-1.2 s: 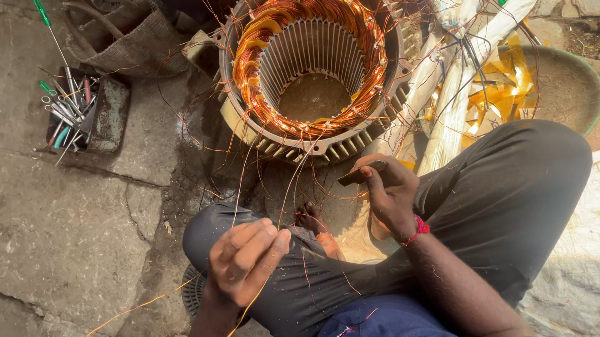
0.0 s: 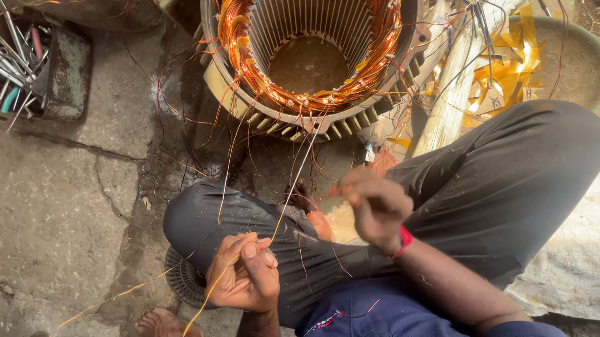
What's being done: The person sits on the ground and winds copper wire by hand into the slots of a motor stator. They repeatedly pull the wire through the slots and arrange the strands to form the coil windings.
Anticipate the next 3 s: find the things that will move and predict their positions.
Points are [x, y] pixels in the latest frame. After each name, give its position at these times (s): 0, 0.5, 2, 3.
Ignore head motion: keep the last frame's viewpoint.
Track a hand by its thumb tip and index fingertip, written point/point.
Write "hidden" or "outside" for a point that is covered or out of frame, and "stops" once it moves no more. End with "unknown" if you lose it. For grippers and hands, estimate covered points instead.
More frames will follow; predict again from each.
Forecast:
small flat yellow scraper blade: [345, 192] [374, 145] hidden hidden
long copper lead wire with white sleeve: [274, 236] [283, 241] [208, 106] [274, 192]
left hand: [249, 239]/[252, 232] [269, 253]/[270, 246] [199, 112]/[208, 94] [254, 174]/[262, 163]
right hand: [350, 183]/[342, 186] [380, 141]/[375, 140] [347, 217]/[344, 209] [334, 200]/[334, 203]

